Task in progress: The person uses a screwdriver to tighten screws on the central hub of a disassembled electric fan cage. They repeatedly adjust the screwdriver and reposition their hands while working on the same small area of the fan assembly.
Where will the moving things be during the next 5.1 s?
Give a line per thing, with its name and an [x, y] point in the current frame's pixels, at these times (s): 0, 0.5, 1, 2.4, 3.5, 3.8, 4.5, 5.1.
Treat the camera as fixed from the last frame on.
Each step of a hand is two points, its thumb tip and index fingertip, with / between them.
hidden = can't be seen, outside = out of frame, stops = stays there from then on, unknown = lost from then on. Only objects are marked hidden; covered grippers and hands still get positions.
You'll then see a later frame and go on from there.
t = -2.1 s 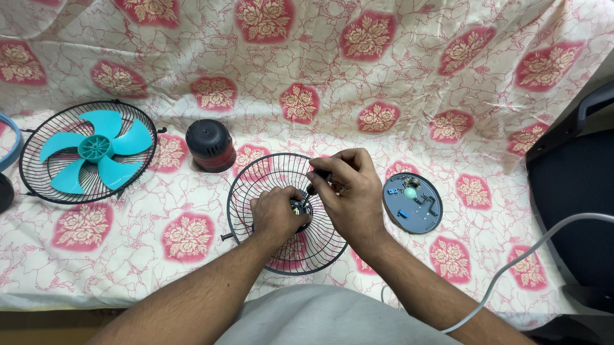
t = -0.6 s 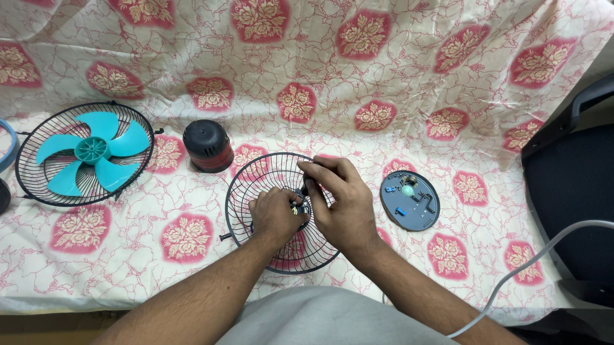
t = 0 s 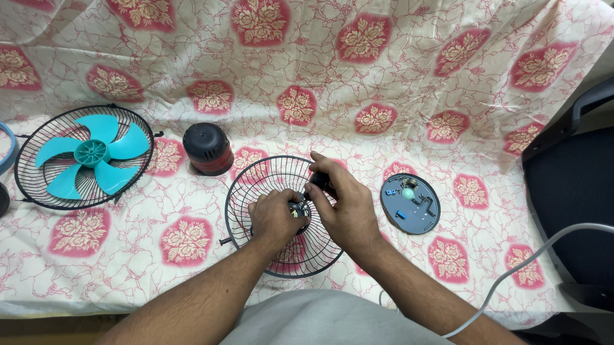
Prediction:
black-handled screwdriver: [317, 182] [311, 181] [313, 180] [309, 189] [307, 190] [308, 185] [313, 204] [312, 186]
right hand: [308, 186]/[312, 170] [308, 183]/[304, 159] [309, 182]/[307, 159] [309, 180]/[306, 162] [307, 187]/[304, 165] [301, 189]/[303, 170] [298, 202]/[309, 199] [297, 192]/[316, 171]

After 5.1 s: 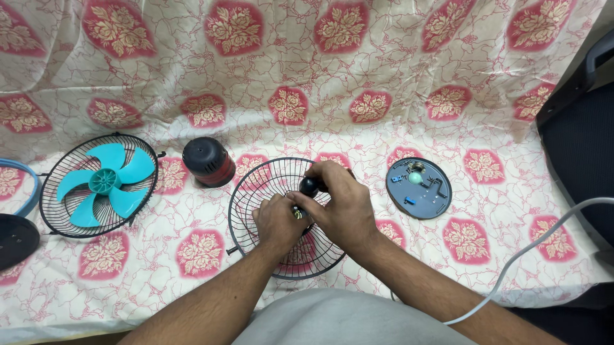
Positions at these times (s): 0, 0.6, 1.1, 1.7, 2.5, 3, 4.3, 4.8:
right hand: [294, 195]/[310, 173] [300, 180]/[297, 163] [309, 186]/[297, 156] [301, 182]/[298, 165] [296, 185]/[298, 175] [308, 180]/[298, 162] [301, 197]/[301, 174] [310, 189]/[312, 162]

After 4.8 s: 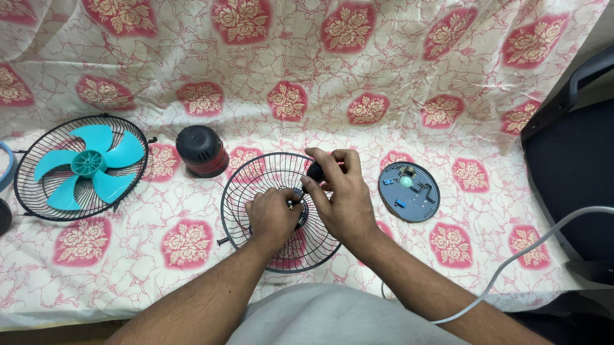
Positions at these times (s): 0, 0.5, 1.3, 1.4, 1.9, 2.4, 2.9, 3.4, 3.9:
black-handled screwdriver: [313, 174] [312, 173] [310, 175] [308, 175] [299, 178] [303, 175] [307, 172] [302, 177] [307, 172]
right hand: [308, 181]/[312, 153] [309, 176]/[308, 153] [302, 180]/[304, 157] [300, 177]/[298, 156] [298, 178]/[293, 158] [295, 181]/[296, 157] [304, 174]/[302, 148] [299, 177]/[295, 152] [310, 174]/[303, 149]

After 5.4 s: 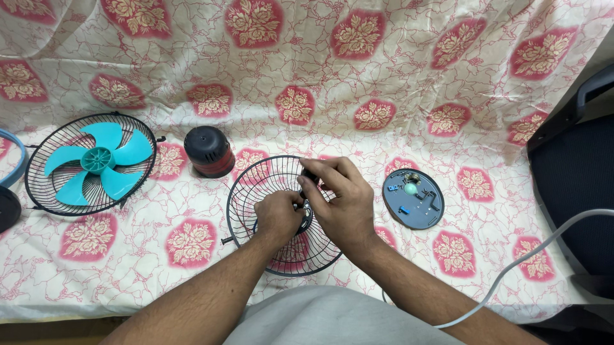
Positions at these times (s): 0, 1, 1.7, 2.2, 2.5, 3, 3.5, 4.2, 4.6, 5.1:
right hand: [302, 181]/[304, 162] [312, 185]/[310, 167] [309, 178]/[309, 163] [305, 183]/[306, 156] [298, 188]/[300, 170] [305, 186]/[305, 173] [307, 184]/[304, 164] [299, 193]/[301, 173] [299, 194]/[301, 173] [303, 188]/[303, 171]

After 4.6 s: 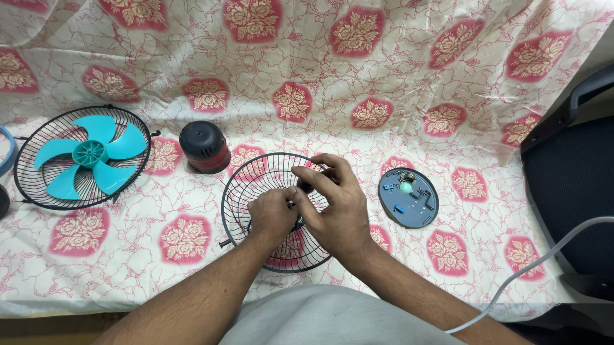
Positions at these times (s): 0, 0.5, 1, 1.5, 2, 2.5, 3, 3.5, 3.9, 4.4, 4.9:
right hand: [294, 192]/[297, 171] [299, 186]/[299, 169] [302, 188]/[295, 173] [306, 181]/[303, 158] [299, 188]/[293, 168] [298, 194]/[297, 172] [291, 197]/[293, 176] [287, 200]/[291, 184] [291, 198]/[292, 178] [293, 202]/[294, 180] [296, 200]/[297, 179]

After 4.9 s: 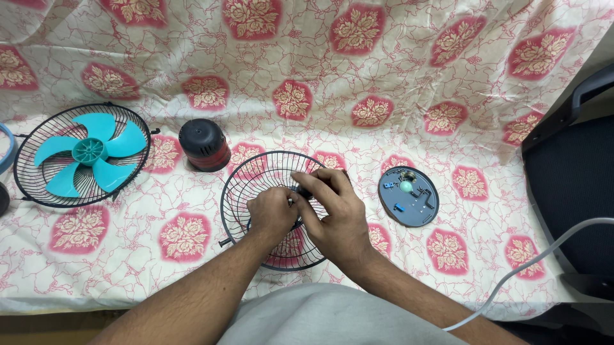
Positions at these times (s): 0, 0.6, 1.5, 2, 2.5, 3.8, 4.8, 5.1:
black-handled screwdriver: [304, 191] [305, 187] [367, 207] [360, 215] [355, 199] [304, 198] stops
left hand: [297, 203]/[295, 201] [297, 207]/[295, 201] [297, 207]/[292, 202] [301, 209]/[290, 205] [297, 209]/[287, 209] [278, 232]/[272, 213] stops
right hand: [297, 199]/[298, 177] [303, 195]/[297, 170] [396, 202]/[412, 188] [384, 209]/[398, 195] [370, 193]/[385, 177] [307, 200]/[312, 177] stops

